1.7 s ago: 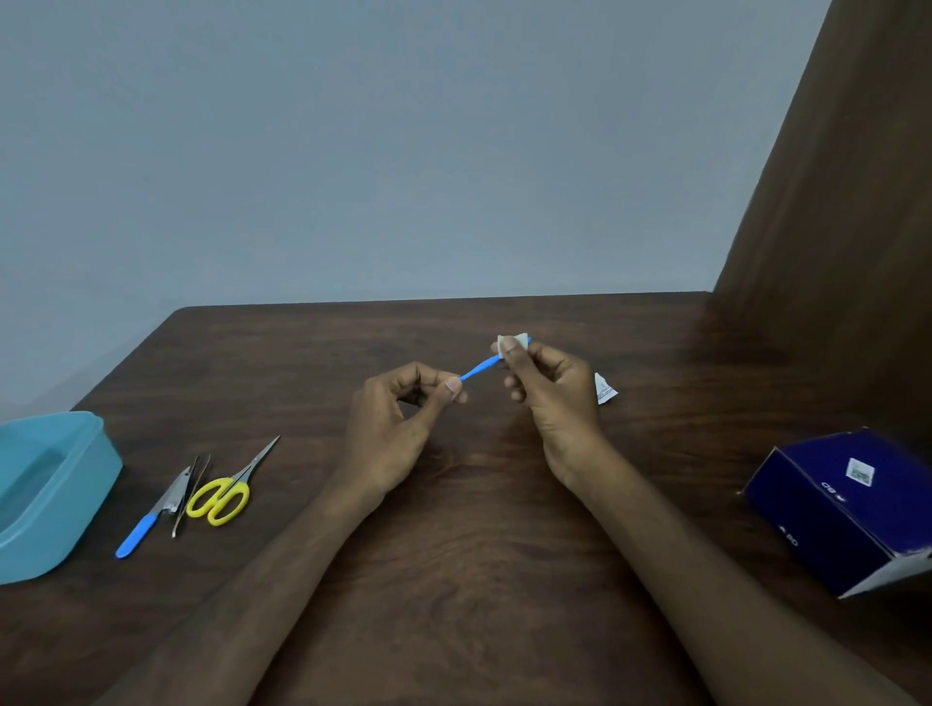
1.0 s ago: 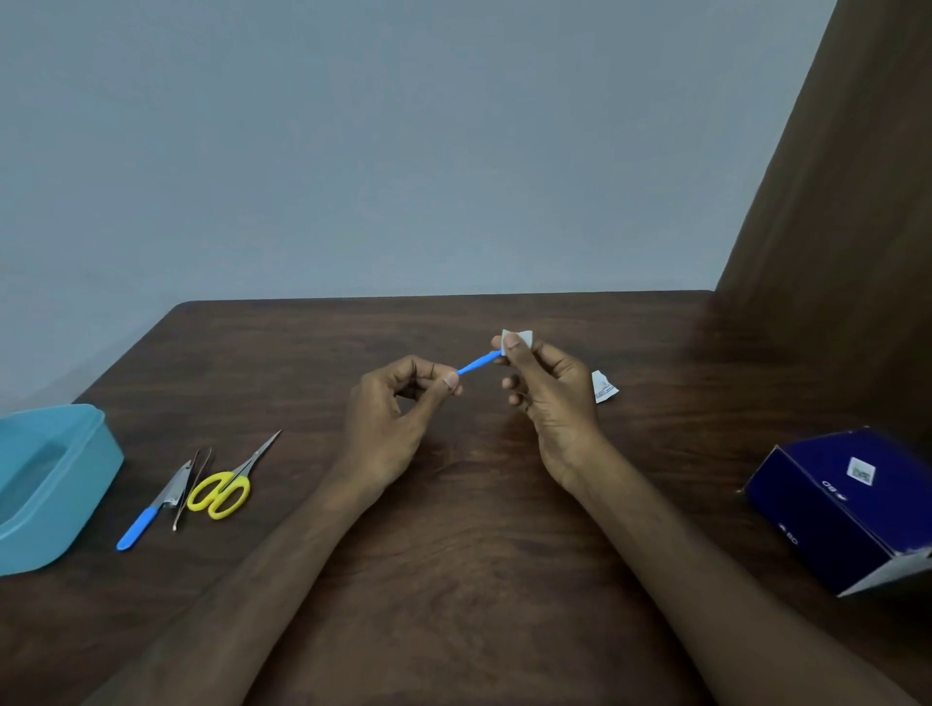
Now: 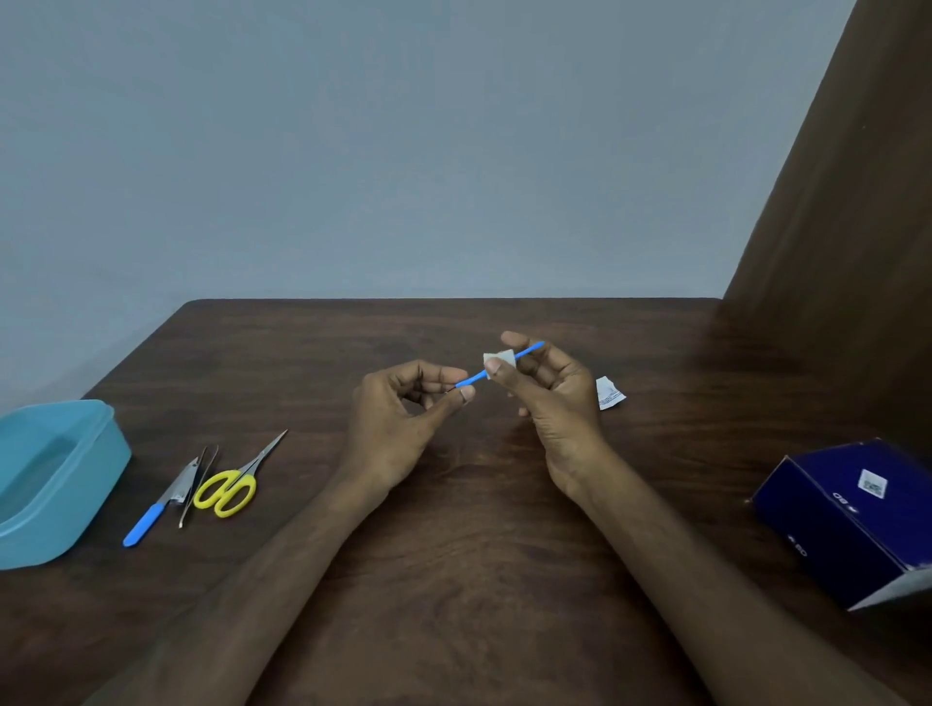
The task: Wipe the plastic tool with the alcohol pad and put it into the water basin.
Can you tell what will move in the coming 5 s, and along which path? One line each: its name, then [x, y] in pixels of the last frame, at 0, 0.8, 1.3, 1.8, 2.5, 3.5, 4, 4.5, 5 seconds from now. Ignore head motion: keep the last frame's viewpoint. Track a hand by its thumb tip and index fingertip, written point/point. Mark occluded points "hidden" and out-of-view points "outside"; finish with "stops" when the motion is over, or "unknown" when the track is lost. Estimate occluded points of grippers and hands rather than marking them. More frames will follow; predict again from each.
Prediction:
white alcohol pad: [499, 361] [513, 352] [485, 373] [486, 367] [477, 373] [484, 371] [522, 348] [539, 342] [540, 338]
left hand: [468, 392]/[461, 380] [460, 389]/[463, 371] [467, 388]/[471, 392] [463, 388]/[465, 389] [458, 381]/[469, 405] [468, 393]/[464, 397] [466, 390]/[448, 401] [469, 386]/[463, 392] [458, 379]/[459, 389]
right hand: [494, 363]/[504, 343] [504, 352]/[506, 351] [478, 377]/[497, 352] [479, 368]/[489, 367] [465, 383]/[473, 373] [474, 371]/[476, 381] [508, 346]/[505, 361] [524, 342]/[519, 359] [525, 338]/[517, 350]

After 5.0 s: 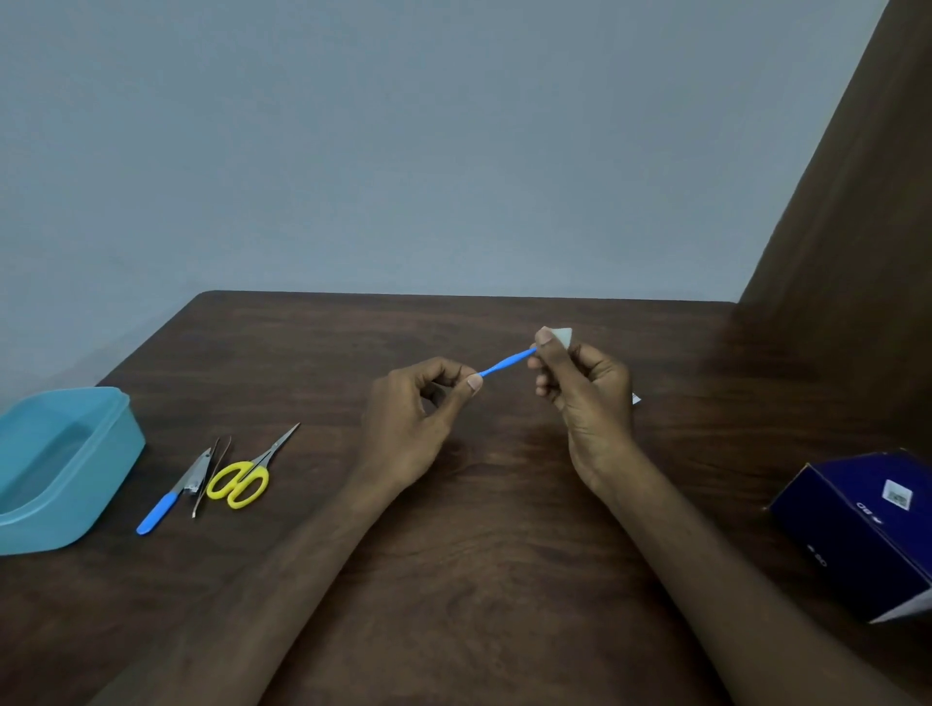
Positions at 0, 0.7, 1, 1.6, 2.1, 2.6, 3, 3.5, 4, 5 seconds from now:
white alcohol pad: [558, 338] [515, 363] [523, 357] [495, 369] [498, 366] [493, 362] [553, 334] [488, 362] [508, 354] [545, 341]
left hand: [473, 377]/[475, 387] [490, 390]/[493, 391] [482, 385]/[483, 388] [477, 385]/[473, 382] [475, 384]/[477, 379] [478, 381]/[479, 377] [468, 368]/[469, 379] [476, 375]/[479, 385] [484, 389]/[485, 386] [478, 384]/[477, 368]
right hand: [542, 337]/[534, 349] [501, 366]/[507, 369] [509, 360]/[540, 353] [500, 372]/[498, 366] [498, 373]/[512, 365] [491, 365]/[486, 377] [545, 339]/[537, 348] [487, 370]/[490, 371] [505, 359]/[505, 373] [535, 350]/[537, 357]

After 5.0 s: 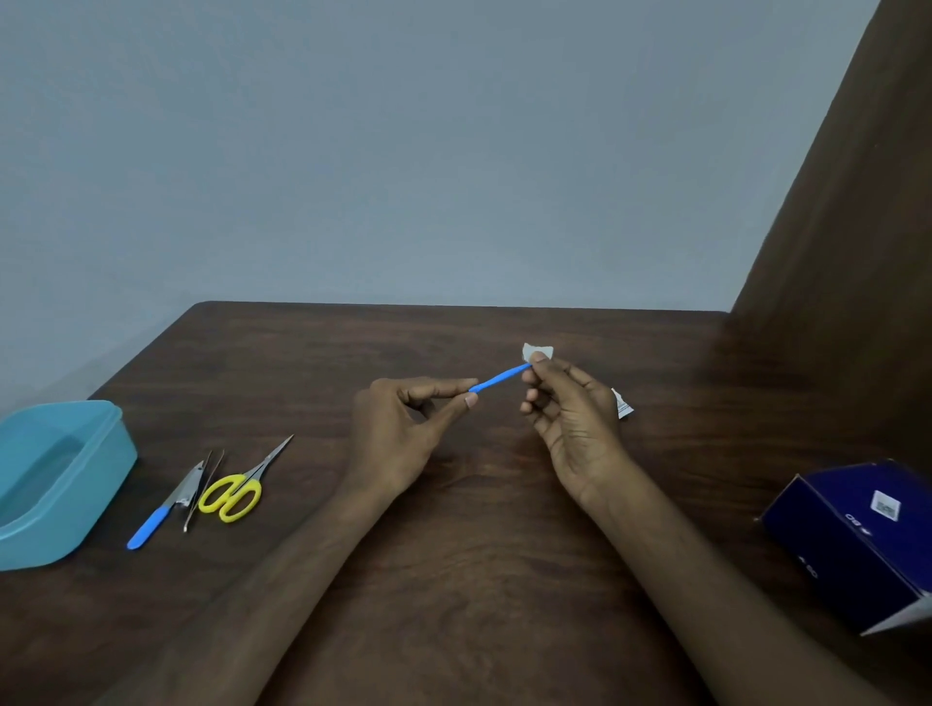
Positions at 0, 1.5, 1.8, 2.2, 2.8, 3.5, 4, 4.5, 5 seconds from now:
blue plastic cuticle tool: [507, 374] [497, 372] [464, 391] [484, 385] [477, 370] [482, 372] [495, 388] [481, 373] [499, 385]
white alcohol pad: [537, 352] [491, 382] [477, 404] [512, 367] [525, 356] [541, 348] [533, 356] [519, 356] [517, 366]
left hand: [472, 396]/[471, 380] [448, 370]/[456, 367] [453, 371]/[455, 371] [462, 388]/[463, 376] [455, 384]/[462, 373] [457, 386]/[463, 404] [470, 400]/[480, 398] [460, 390]/[466, 378] [476, 401]/[480, 386]
right hand: [528, 362]/[530, 369] [487, 382]/[485, 398] [473, 408]/[465, 405] [511, 375]/[516, 370] [523, 362]/[529, 361] [541, 349]/[541, 346] [530, 356]/[528, 361] [520, 355]/[531, 362] [511, 360]/[532, 358]

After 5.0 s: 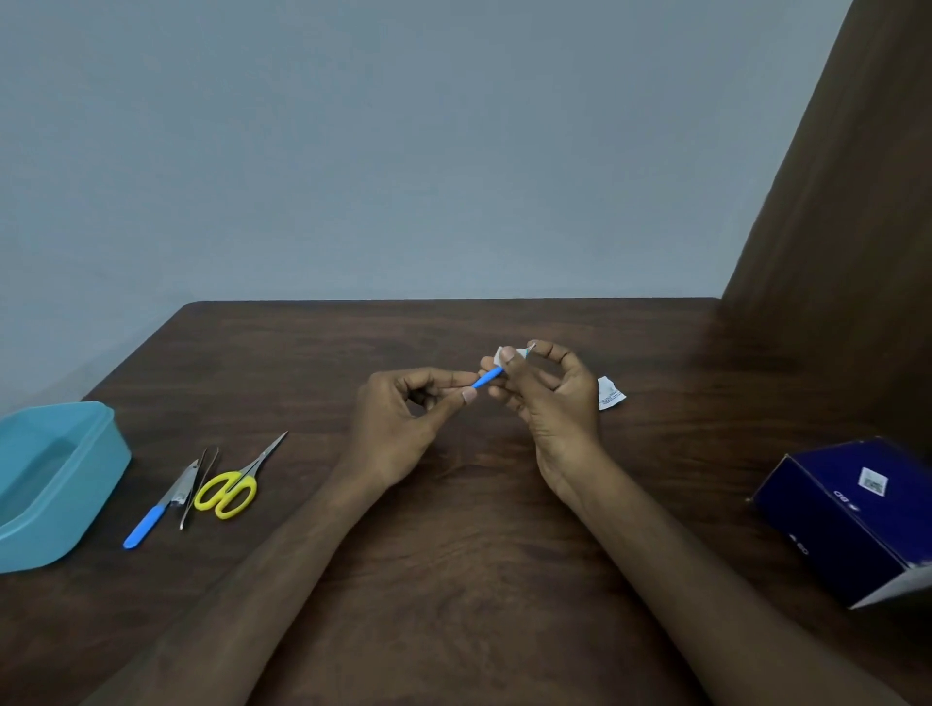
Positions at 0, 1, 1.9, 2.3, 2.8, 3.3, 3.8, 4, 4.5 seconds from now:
blue plastic cuticle tool: [491, 376] [483, 362] [477, 363] [488, 369] [479, 363] [482, 371] [481, 374] [485, 368] [472, 367]
white alcohol pad: [508, 357] [492, 358] [526, 341] [516, 348] [553, 331] [513, 352] [545, 346] [497, 374] [491, 366]
left hand: [469, 392]/[473, 377] [454, 377]/[463, 383] [452, 376]/[458, 387] [460, 383]/[466, 390] [453, 377]/[460, 395] [458, 385]/[464, 391] [459, 387]/[464, 390] [460, 385]/[465, 384] [456, 386]/[456, 380]
right hand: [502, 350]/[523, 348] [484, 367]/[498, 363] [516, 347]/[520, 341] [506, 352]/[505, 360] [543, 334]/[539, 335] [519, 359]/[507, 356] [551, 341]/[540, 349] [508, 375]/[491, 375] [482, 383]/[481, 372]

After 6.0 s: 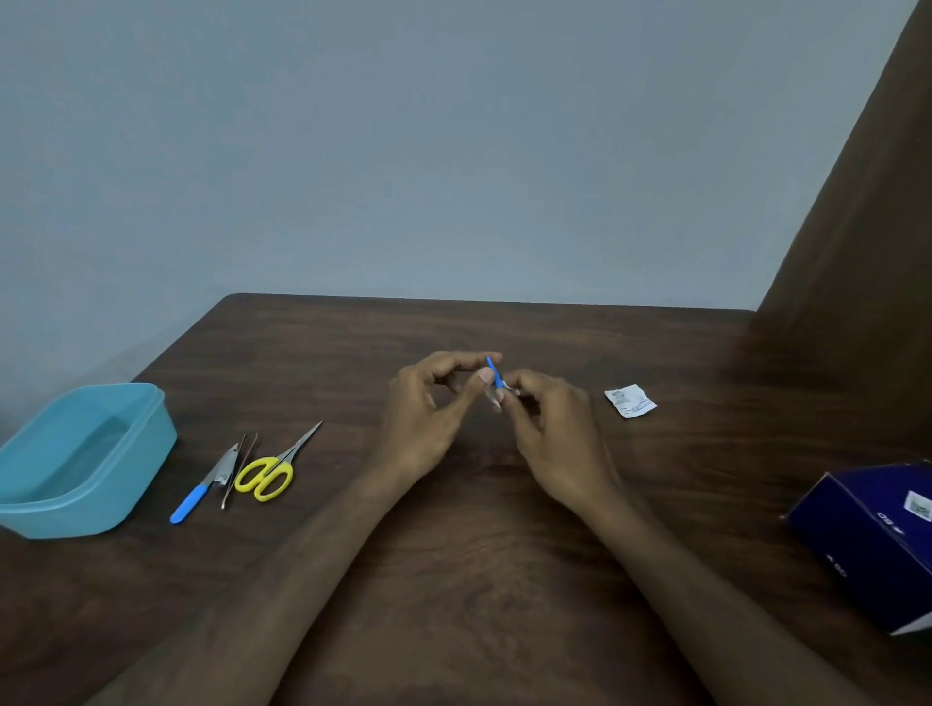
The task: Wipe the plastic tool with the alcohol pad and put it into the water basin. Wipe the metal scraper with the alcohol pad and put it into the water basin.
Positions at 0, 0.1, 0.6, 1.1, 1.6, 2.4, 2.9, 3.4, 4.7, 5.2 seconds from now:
blue plastic cuticle tool: [498, 378] [492, 376] [470, 370] [420, 371] [108, 368] [107, 452] [97, 465] hidden hidden hidden
white alcohol pad: [499, 396] [494, 394] [505, 393] [461, 396] [271, 427] [314, 425] [339, 426] [335, 427] [394, 399] [527, 360]
blue-handled metal scraper: [205, 483] [205, 483] [205, 483] [205, 483] [205, 483] [205, 483] hidden hidden [377, 404] [489, 391]
left hand: [485, 372]/[493, 364] [479, 369]/[487, 372] [447, 350]/[451, 378] [429, 380]/[423, 380] [128, 363]/[113, 372] [90, 451]/[61, 430] [228, 454]/[223, 438] [167, 456]/[182, 439] [376, 419]/[379, 428] [483, 398]/[489, 395]
right hand: [501, 388]/[498, 404] [502, 387]/[491, 396] [513, 393]/[505, 382] [468, 403]/[459, 397] [254, 425]/[268, 446] [302, 415]/[310, 448] [328, 418]/[322, 432] [322, 419]/[315, 433] [397, 396]/[386, 389] [530, 371]/[531, 363]

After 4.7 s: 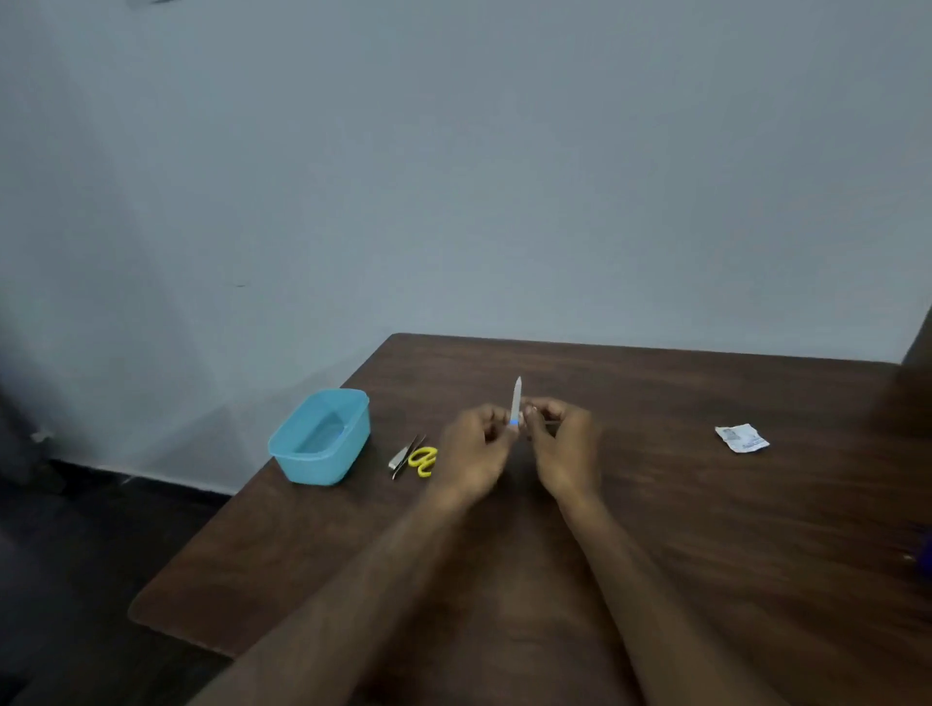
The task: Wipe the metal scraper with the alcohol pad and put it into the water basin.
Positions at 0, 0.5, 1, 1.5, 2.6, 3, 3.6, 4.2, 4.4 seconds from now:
white alcohol pad: [526, 415] [638, 391] [629, 398] [629, 397] [628, 396] [619, 399] [639, 395] [632, 382] [646, 388]
blue-handled metal scraper: [514, 416] [604, 417] [614, 416] [613, 414] [611, 405] [615, 411] [611, 407] [616, 409] [617, 415]
left hand: [514, 427]/[516, 434] [598, 422]/[603, 421] [610, 424]/[611, 424] [607, 423]/[610, 423] [604, 407]/[607, 412] [610, 412]/[611, 420] [604, 408]/[606, 414] [609, 410]/[609, 415] [611, 416]/[612, 417]
right hand: [529, 413]/[520, 407] [641, 402]/[642, 394] [647, 404]/[634, 393] [644, 402]/[631, 394] [643, 407]/[632, 397] [634, 411]/[628, 405] [655, 403]/[646, 396] [648, 391]/[641, 386] [657, 400]/[656, 397]

